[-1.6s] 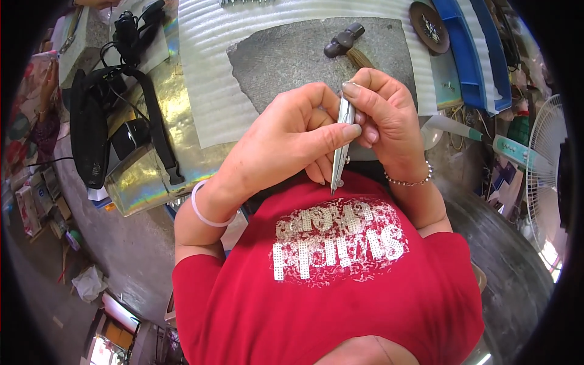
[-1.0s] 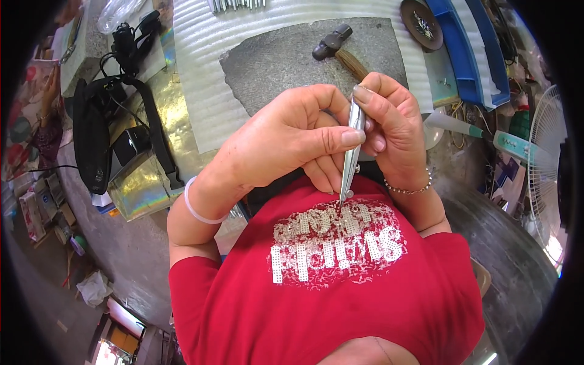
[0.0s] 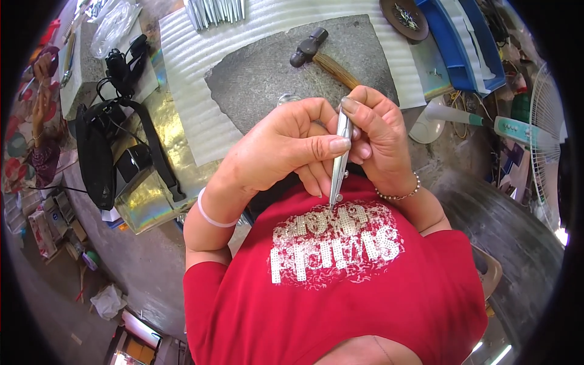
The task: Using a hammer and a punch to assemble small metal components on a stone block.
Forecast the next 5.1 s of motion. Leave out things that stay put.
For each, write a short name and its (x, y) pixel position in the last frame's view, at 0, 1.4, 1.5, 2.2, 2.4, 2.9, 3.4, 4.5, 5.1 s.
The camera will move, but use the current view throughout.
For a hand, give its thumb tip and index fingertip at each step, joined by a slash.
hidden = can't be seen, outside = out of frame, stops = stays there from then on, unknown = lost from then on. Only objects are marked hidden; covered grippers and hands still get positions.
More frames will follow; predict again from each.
silver compass leg with screws: (343, 155) (364, 164) (363, 165) (398, 176) (404, 162) (375, 146) (332, 167) (331, 160) (328, 162)
silver needle-tipped compass leg: hidden (359, 165) (358, 166) (397, 174) (404, 160) (374, 144) (325, 168) (324, 161) (321, 162)
right hand: (352, 99)/(352, 113) (386, 116)/(381, 124) (384, 117)/(379, 125) (421, 131)/(418, 142) (425, 120)/(421, 129) (396, 96)/(394, 108) (340, 115)/(346, 127) (347, 103)/(353, 120) (339, 111)/(344, 124)

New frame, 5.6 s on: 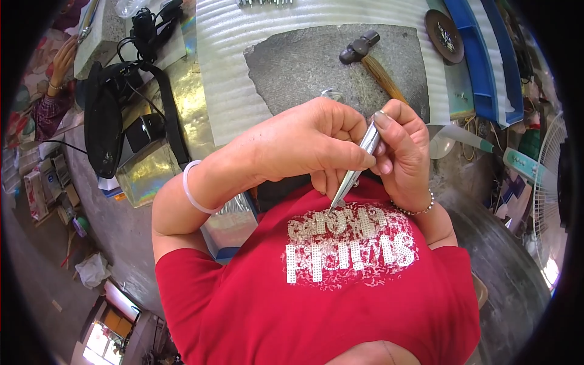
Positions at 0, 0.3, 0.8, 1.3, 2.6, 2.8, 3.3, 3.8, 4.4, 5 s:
silver compass leg with screws: (360, 164) (368, 160) (370, 156) (375, 161) (404, 177) (388, 172) (381, 173) (384, 165) (318, 163) (306, 162)
silver needle-tipped compass leg: (355, 164) (362, 160) (365, 156) (371, 161) (405, 176) (387, 172) (378, 173) (382, 165) (305, 169) (294, 167)
left hand: (374, 162)/(365, 162) (381, 162)/(371, 160) (381, 158)/(373, 157) (387, 158)/(379, 160) (423, 169)/(403, 171) (406, 158)/(381, 164) (400, 159)/(372, 163) (399, 155)/(378, 153) (320, 164)/(303, 162) (307, 159)/(293, 159)
right hand: (382, 114)/(383, 129) (398, 113)/(399, 126) (396, 110)/(398, 123) (399, 112)/(396, 123) (431, 132)/(427, 143) (412, 121)/(408, 131) (405, 121)/(406, 134) (411, 117)/(412, 130) (317, 103)/(325, 114) (307, 102)/(311, 113)

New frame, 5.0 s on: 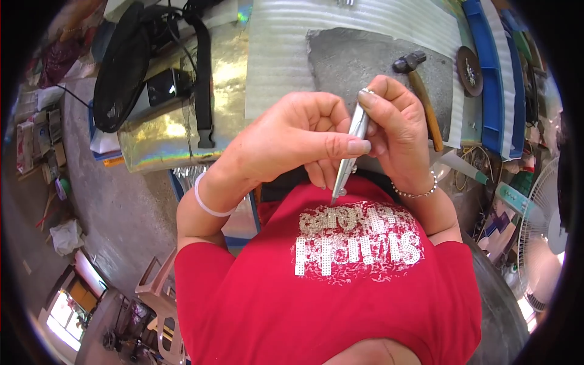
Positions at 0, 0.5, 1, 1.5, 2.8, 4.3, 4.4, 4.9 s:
silver compass leg with screws: (353, 149) (469, 116) (449, 100) stops
silver needle-tipped compass leg: (348, 149) (351, 41) outside hidden hidden hidden hidden hidden
round brown dish: (469, 71) (469, 71) (469, 71) (469, 71) (471, 24) hidden outside (455, 40)
left hand: (366, 143)/(345, 142) (362, 42)/(348, 37) outside outside outside outside outside outside
right hand: (369, 93)/(368, 104) (475, 89)/(476, 96) (463, 117)/(465, 116) (462, 120)/(465, 118) (486, 47)/(485, 49) unknown

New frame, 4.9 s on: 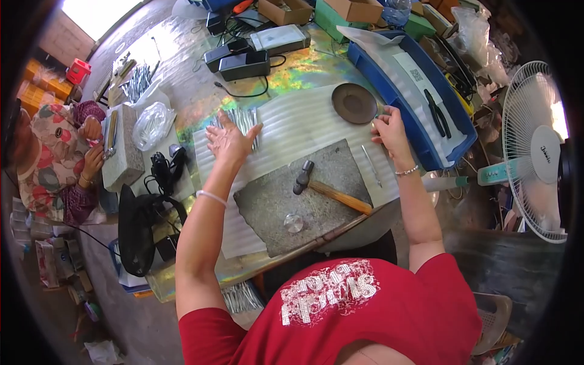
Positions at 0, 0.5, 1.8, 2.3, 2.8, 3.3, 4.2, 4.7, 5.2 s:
bundle of silver compass legs: (237, 128) (229, 122) (181, 145) (261, 223) (272, 209) (282, 232) (305, 254) (257, 239) (276, 213)
left hand: (259, 128)/(217, 112) (243, 119)/(226, 103) (196, 142)/(160, 119) (275, 210)/(245, 209) (290, 207)/(255, 185) (296, 242)/(280, 197) (285, 288)/(293, 235) (269, 239)/(269, 227) (287, 208)/(280, 199)
right hand: (376, 120)/(383, 110) (381, 133)/(383, 124) (315, 213)/(314, 184) (302, 232)/(301, 197) (266, 241)/(273, 183) (315, 242)/(286, 228) (305, 292)/(301, 279) (287, 261)/(264, 248) (312, 252)/(302, 228)

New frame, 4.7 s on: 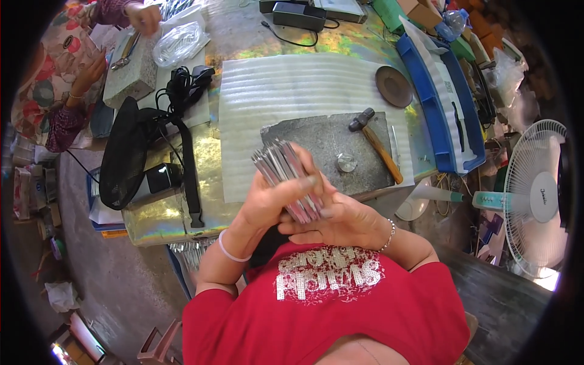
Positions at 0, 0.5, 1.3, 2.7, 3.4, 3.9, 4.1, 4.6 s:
bundle of silver compass legs: (288, 181) (307, 160) (327, 254) (305, 256) (274, 255) (277, 248) (278, 245) (277, 251)
left hand: (310, 181)/(308, 169) (322, 158)/(319, 146) (338, 260)/(340, 251) (311, 262)/(313, 253) (277, 266)/(282, 251) (280, 253)/(285, 239) (281, 251)/(288, 236) (281, 260)/(287, 244)
right hand: (321, 212)/(289, 195) (340, 210)/(335, 182) (323, 249)/(317, 236) (309, 251)/(301, 250) (276, 243)/(266, 248) (279, 246)/(270, 238) (282, 236)/(272, 235) (280, 239)/(270, 246)

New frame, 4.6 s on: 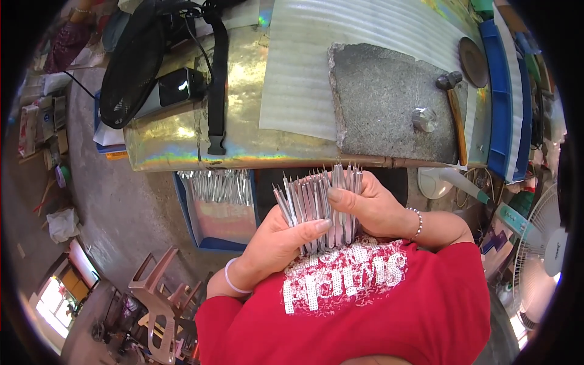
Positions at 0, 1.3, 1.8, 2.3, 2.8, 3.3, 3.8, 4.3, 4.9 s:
bundle of silver compass legs: (320, 207) (342, 197) (340, 194) (334, 200) (332, 207) (332, 213) (346, 210) (360, 205) (363, 198)
left hand: (324, 221)/(332, 199) (347, 216)/(348, 183) (341, 209)/(341, 174) (326, 204)/(337, 183) (327, 215)/(338, 193) (325, 223)/(340, 192) (335, 221)/(348, 190) (347, 217)/(359, 187) (343, 206)/(359, 181)
right hand: (330, 193)/(313, 199) (350, 185)/(328, 181) (348, 180)/(321, 170) (347, 184)/(323, 172) (335, 213)/(323, 181) (335, 214)/(320, 195) (356, 205)/(341, 186) (370, 199)/(355, 180) (378, 193)/(361, 173)

